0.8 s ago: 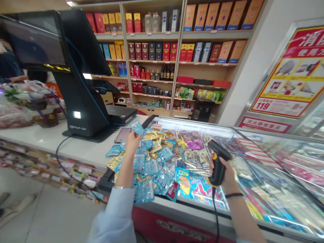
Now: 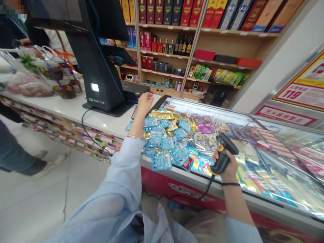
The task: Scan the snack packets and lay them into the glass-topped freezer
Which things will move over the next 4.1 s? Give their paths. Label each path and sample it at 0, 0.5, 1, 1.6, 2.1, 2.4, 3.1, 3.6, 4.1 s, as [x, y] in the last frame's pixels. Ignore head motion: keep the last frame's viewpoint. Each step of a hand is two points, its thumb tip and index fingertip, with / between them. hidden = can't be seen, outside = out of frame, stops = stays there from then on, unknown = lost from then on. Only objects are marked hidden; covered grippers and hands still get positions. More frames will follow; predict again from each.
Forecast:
black and orange barcode scanner: [223, 155] [219, 160] [222, 164] [219, 165] [216, 165] [226, 166] [225, 154] [204, 135] [206, 137]
blue snack packet: [155, 139] [155, 139] [155, 139] [155, 139] [155, 139] [157, 137] [158, 138] [171, 118] [170, 108]
left hand: [152, 98]/[153, 96] [152, 132]/[155, 129] [146, 133]/[148, 129] [154, 137]/[151, 130] [155, 141]/[149, 135] [157, 143]/[151, 137] [158, 142]/[153, 134] [169, 122]/[164, 121] [169, 112]/[167, 112]
right hand: [225, 151]/[219, 150] [220, 154]/[213, 154] [224, 158]/[217, 154] [223, 161]/[213, 157] [218, 159]/[213, 156] [229, 161]/[223, 158] [225, 156]/[220, 149] [204, 130]/[197, 131] [204, 134]/[201, 135]

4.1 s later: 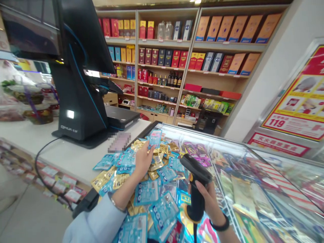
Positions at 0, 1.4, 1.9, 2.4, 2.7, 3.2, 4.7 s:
black and orange barcode scanner: [197, 187] outside outside [307, 234] [221, 175] [188, 177] [183, 186]
blue snack packet: [155, 139] [253, 205] [262, 197] stops
left hand: [153, 146]/[152, 144] [262, 219]/[258, 215] [241, 190]/[237, 184] [168, 154]/[170, 151] [139, 139]/[141, 138] [138, 143]/[134, 145] [138, 136]/[138, 137]
right hand: [194, 181]/[191, 181] outside outside [309, 220]/[293, 219] [222, 166]/[216, 171] [187, 167]/[185, 174] [180, 177]/[178, 180]

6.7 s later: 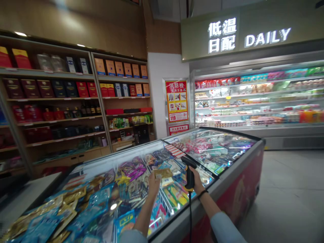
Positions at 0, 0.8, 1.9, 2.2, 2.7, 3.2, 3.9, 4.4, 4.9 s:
black and orange barcode scanner: [189, 173] [189, 173] [101, 204] [102, 206] [100, 207] [99, 209] [99, 209] [103, 206] [127, 185]
gold snack packet: hidden hidden [38, 215] [38, 215] [49, 202] [44, 199] [41, 200] [45, 197] [93, 195]
right hand: [189, 166]/[188, 172] [186, 167]/[185, 171] [96, 195]/[96, 206] [97, 196]/[97, 206] [95, 197]/[95, 207] [94, 199]/[97, 209] [94, 198]/[98, 207] [99, 194]/[102, 201] [123, 178]/[125, 184]

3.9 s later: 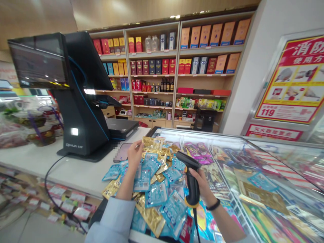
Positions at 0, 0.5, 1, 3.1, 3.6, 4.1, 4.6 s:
black and orange barcode scanner: [192, 180] [192, 178] [225, 179] [254, 178] [186, 173] [187, 177] [190, 178]
gold snack packet: [153, 144] [155, 143] [183, 160] hidden [267, 206] stops
blue snack packet: hidden hidden hidden hidden [151, 160] [150, 158] [146, 142]
left hand: [144, 143]/[143, 141] [147, 143]/[145, 140] [178, 154]/[176, 152] [150, 148]/[148, 144] [146, 154]/[143, 154] [149, 162]/[144, 159] [142, 146]/[140, 143]
right hand: [189, 168]/[188, 176] [190, 165]/[188, 171] [224, 168]/[219, 174] [254, 168]/[245, 173] [185, 161]/[183, 169] [184, 164]/[182, 173] [186, 167]/[183, 174]

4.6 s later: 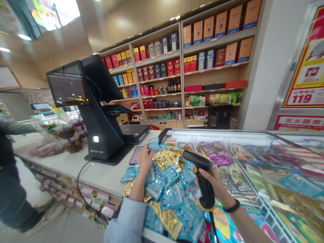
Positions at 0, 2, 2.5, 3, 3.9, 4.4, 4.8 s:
black and orange barcode scanner: [204, 180] [209, 174] outside outside outside outside [230, 170]
blue snack packet: [156, 144] hidden [249, 180] [300, 213] outside stops
right hand: [198, 169]/[196, 175] [203, 166]/[204, 167] outside outside outside outside [224, 160]/[224, 167]

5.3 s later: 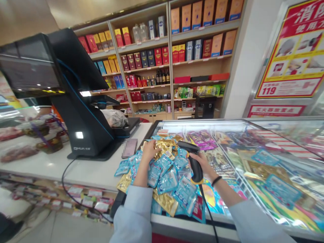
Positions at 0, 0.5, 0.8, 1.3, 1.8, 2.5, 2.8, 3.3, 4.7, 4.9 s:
black and orange barcode scanner: [194, 162] [194, 164] [195, 166] [196, 166] [196, 165] [195, 164] [196, 163] [245, 179] outside outside
gold snack packet: [161, 146] [160, 144] [149, 136] [150, 136] [147, 135] [154, 142] [156, 143] [176, 149] [278, 179] [278, 179]
left hand: [160, 148]/[157, 142] [156, 140]/[153, 139] [146, 134]/[142, 134] [146, 135]/[142, 136] [143, 135]/[138, 136] [150, 142]/[148, 139] [150, 141]/[149, 136] [176, 142]/[175, 139] [255, 174]/[258, 172] [255, 175]/[260, 174]
right hand: [189, 153]/[189, 159] [190, 154]/[189, 161] [190, 154]/[190, 160] [191, 154]/[190, 159] [192, 154]/[191, 159] [191, 154]/[189, 160] [191, 153]/[190, 158] [242, 168]/[237, 173] outside outside

